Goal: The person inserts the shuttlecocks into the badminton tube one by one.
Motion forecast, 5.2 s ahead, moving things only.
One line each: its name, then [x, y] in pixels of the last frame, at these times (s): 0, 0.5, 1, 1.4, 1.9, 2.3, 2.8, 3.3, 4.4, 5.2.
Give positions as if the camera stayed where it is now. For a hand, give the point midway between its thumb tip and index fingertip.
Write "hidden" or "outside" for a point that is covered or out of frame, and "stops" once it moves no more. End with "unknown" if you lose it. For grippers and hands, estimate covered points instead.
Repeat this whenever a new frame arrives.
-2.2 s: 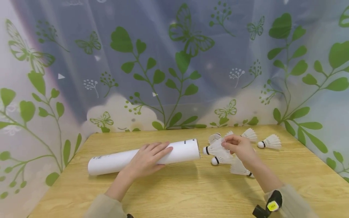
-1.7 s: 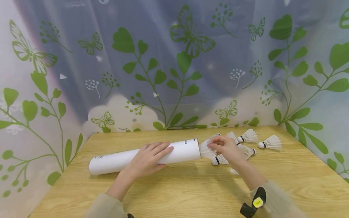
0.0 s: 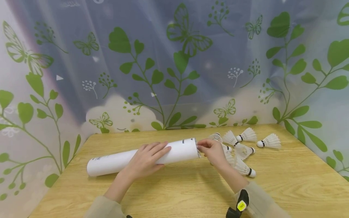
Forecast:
right hand: [196, 144] [195, 144] [196, 144] [205, 144] [229, 144] [248, 142] [266, 141] [276, 137] [271, 140] [269, 135]

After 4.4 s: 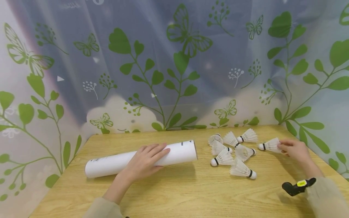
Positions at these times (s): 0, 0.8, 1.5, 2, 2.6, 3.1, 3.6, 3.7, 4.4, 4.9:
white feather shuttlecock: [271, 146] [267, 140] [248, 139] [233, 141] [218, 144] [204, 146] [200, 149] [199, 149] [199, 151] hidden
right hand: [273, 142] [271, 136] [254, 136] [241, 137] [226, 141] [212, 145] [204, 150] [202, 150] [199, 150] [196, 151]

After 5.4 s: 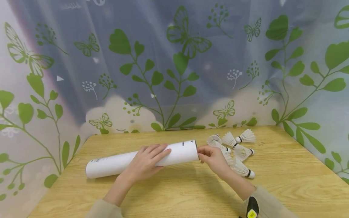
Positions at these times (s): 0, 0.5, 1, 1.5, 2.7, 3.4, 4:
right hand: [195, 151] [200, 149] [218, 147] [236, 143] [241, 147] [247, 149] [254, 148]

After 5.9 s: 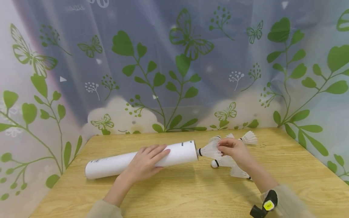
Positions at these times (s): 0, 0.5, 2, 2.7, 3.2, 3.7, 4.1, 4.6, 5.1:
white feather shuttlecock: [210, 150] [203, 151] [197, 152] hidden hidden hidden hidden hidden hidden
right hand: [216, 144] [205, 145] [196, 146] [194, 147] [195, 146] [206, 144] [223, 146] [235, 154] [233, 161]

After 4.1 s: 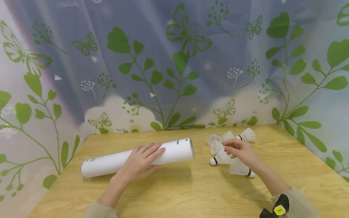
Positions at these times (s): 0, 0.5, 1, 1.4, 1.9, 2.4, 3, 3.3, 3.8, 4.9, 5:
white feather shuttlecock: [240, 169] [240, 169] [242, 170] [247, 173] [248, 173] [240, 160] [216, 149] [206, 147] [199, 148] stops
right hand: [221, 144] [234, 151] [232, 159] [237, 161] [241, 159] [240, 149] [221, 140] [211, 139] [206, 143] [200, 148] [200, 147]

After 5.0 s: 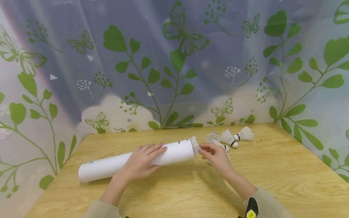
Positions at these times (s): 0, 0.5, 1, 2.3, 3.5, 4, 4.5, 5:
white feather shuttlecock: [217, 159] [217, 159] [217, 159] [217, 159] [220, 156] [209, 148] [198, 149] [194, 146]
right hand: [198, 147] [197, 146] [193, 148] [207, 146] [222, 149] [212, 142] [201, 143] [198, 144]

